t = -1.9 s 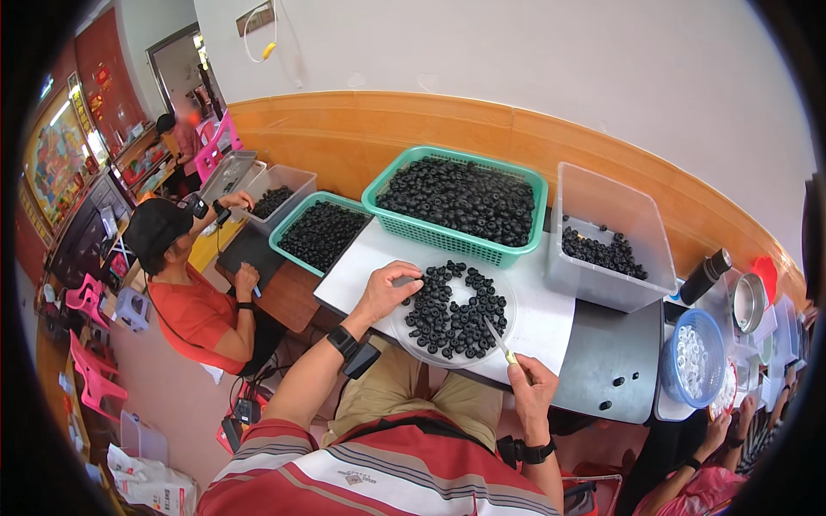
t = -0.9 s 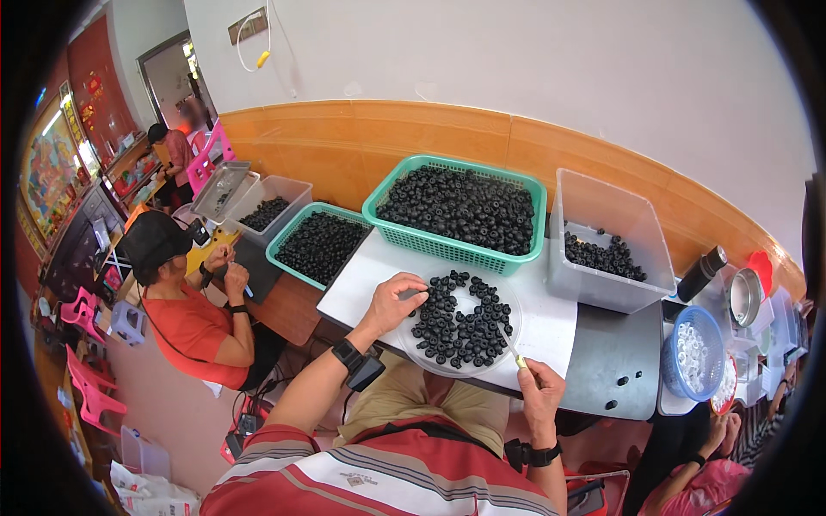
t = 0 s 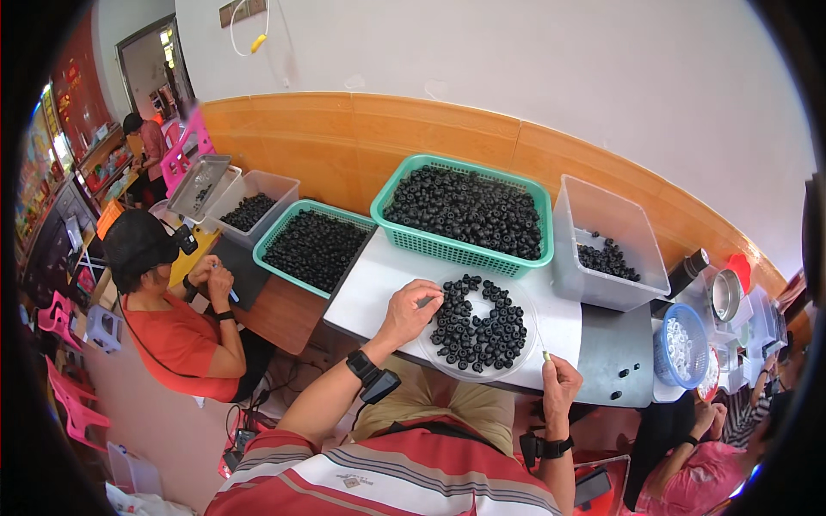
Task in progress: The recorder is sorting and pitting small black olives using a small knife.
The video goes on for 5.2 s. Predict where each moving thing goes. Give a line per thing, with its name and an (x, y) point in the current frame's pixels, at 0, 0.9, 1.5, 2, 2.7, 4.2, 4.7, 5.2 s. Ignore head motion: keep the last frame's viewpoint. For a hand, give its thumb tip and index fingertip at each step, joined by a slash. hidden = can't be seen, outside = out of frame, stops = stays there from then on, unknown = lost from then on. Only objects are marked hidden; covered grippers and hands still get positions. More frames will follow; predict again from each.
small knife with pale yellow handle: (545, 353) (549, 350) (553, 349) (554, 348) (543, 353) (542, 354) (539, 351) (521, 348)
small black olive: hidden hidden hidden hidden (453, 305) (489, 312) (491, 320) (500, 327)
right hand: (546, 362)/(546, 356) (549, 359)/(549, 356) (552, 357)/(552, 354) (554, 357)/(553, 354) (543, 362)/(545, 355) (543, 365)/(542, 356) (539, 361)/(542, 352) (522, 359)/(527, 348)

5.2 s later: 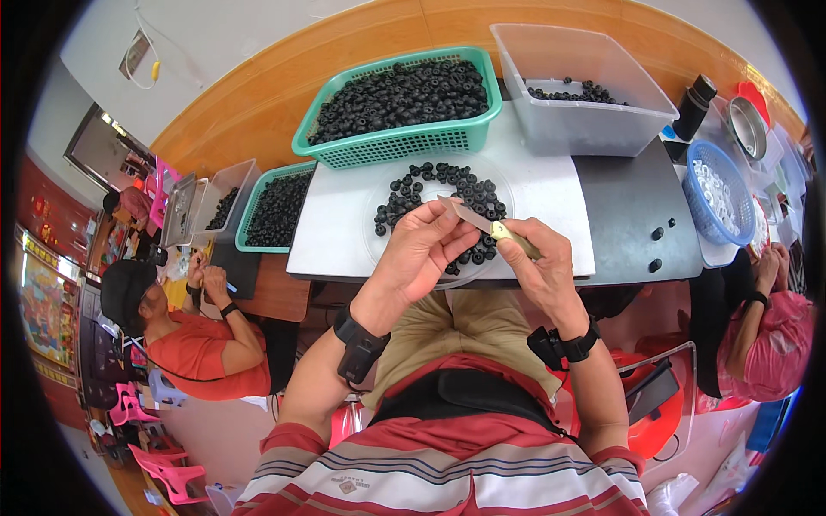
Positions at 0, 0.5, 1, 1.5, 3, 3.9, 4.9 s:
small knife with pale yellow handle: (496, 230) (504, 235) (511, 232) (516, 232) (528, 229) stops
small black olive: (457, 210) (469, 218) (471, 219) (482, 225) hidden hidden hidden
small black olive: hidden hidden hidden hidden hidden (437, 185) (449, 201)
left hand: (449, 211)/(460, 204) (460, 216)/(470, 210) (456, 216)/(468, 208) (466, 221)/(479, 216) (432, 183)/(434, 171) (431, 192)/(438, 180) (440, 204)/(448, 190)
right hand: (501, 244)/(504, 228) (508, 250)/(510, 230) (517, 246)/(517, 229) (522, 248)/(521, 230) (535, 245)/(532, 232) stops

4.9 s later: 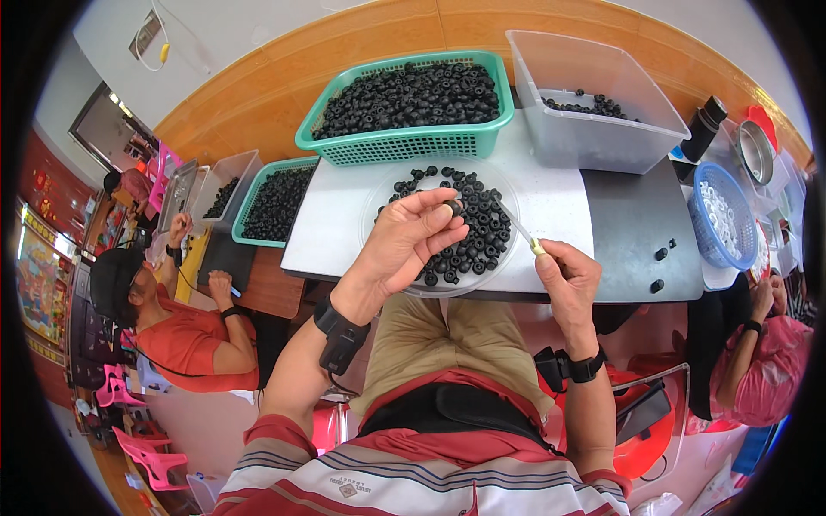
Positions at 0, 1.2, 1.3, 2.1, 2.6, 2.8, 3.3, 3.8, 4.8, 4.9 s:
small knife with pale yellow handle: (534, 244) (519, 253) (520, 254) (517, 257) (530, 235) (529, 240) (530, 241) (537, 243) stops
small black olive: (453, 208) (484, 233) (484, 233) (485, 236) (498, 256) (486, 244) (477, 233) hidden hidden hidden
left hand: (443, 210)/(453, 196) (475, 233)/(483, 221) (475, 233)/(483, 221) (473, 230)/(481, 223) (482, 253)/(493, 242) (472, 245)/(483, 234) (463, 230)/(477, 221) (437, 145)/(437, 134) (454, 193)/(458, 183) (455, 190)/(459, 182)
right hand: (537, 258)/(535, 246) (525, 270)/(526, 249) (525, 270)/(526, 249) (520, 273)/(524, 251) (533, 252)/(534, 234) (531, 257)/(532, 240) (533, 259)/(532, 243) (539, 258)/(538, 244) stops

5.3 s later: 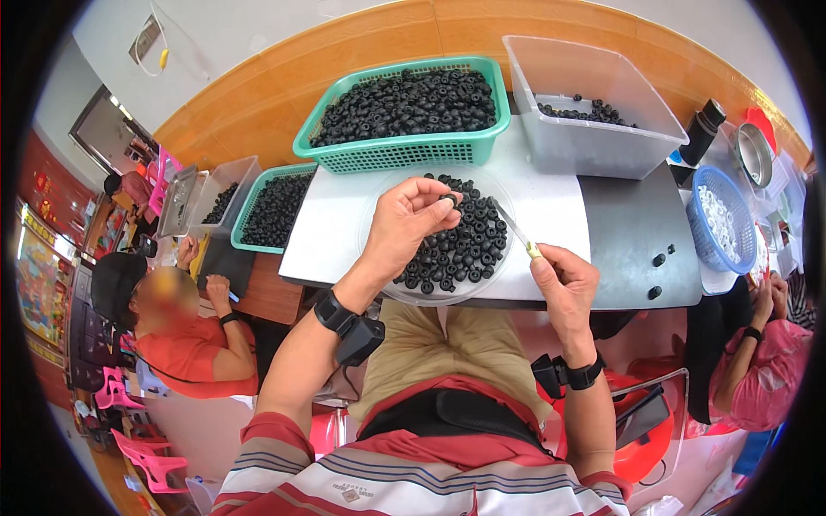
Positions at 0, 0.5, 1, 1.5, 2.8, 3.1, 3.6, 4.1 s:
small knife with pale yellow handle: (530, 248) (502, 236) (496, 238) (497, 239) (519, 225) stops
small black olive: (450, 201) (458, 211) (464, 218) (467, 222) hidden hidden hidden hidden
left hand: (450, 205)/(453, 193) (446, 211)/(457, 203) (448, 218)/(466, 208) (451, 220)/(468, 210) (438, 168)/(442, 161) (429, 132)/(425, 116) (444, 188)/(447, 176) (443, 196)/(443, 187)
right hand: (533, 262)/(533, 249) (503, 251)/(505, 236) (498, 254)/(502, 234) (500, 256)/(504, 235) (522, 239)/(522, 227) stops

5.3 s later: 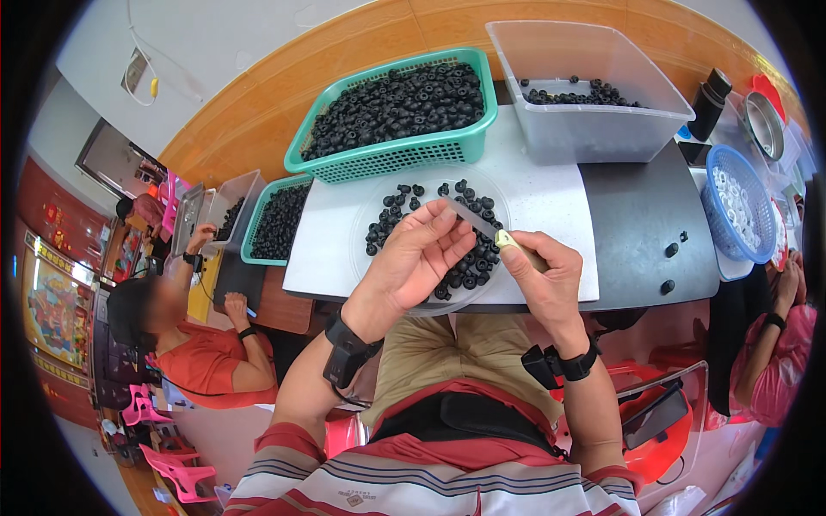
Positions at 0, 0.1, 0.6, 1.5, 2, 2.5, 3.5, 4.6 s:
small knife with pale yellow handle: (499, 237) (498, 238) (499, 242) (496, 245) (507, 234) (522, 229) hidden (513, 236)
small black olive: (458, 213) (459, 217) (459, 223) (457, 223) (465, 229) (428, 112) hidden hidden
small black olive: hidden hidden hidden hidden hidden hidden (450, 189) (468, 212)
left hand: (445, 212)/(453, 207) (446, 214)/(456, 209) (445, 222)/(455, 212) (436, 227)/(450, 214) (448, 229)/(461, 217) (430, 134)/(422, 114) (445, 190)/(449, 188) (453, 210)/(466, 208)
right hand: (504, 252)/(506, 238) (503, 253)/(505, 239) (502, 257)/(506, 240) (499, 262)/(503, 241) (511, 250)/(510, 235) (524, 244)/(523, 231) unknown

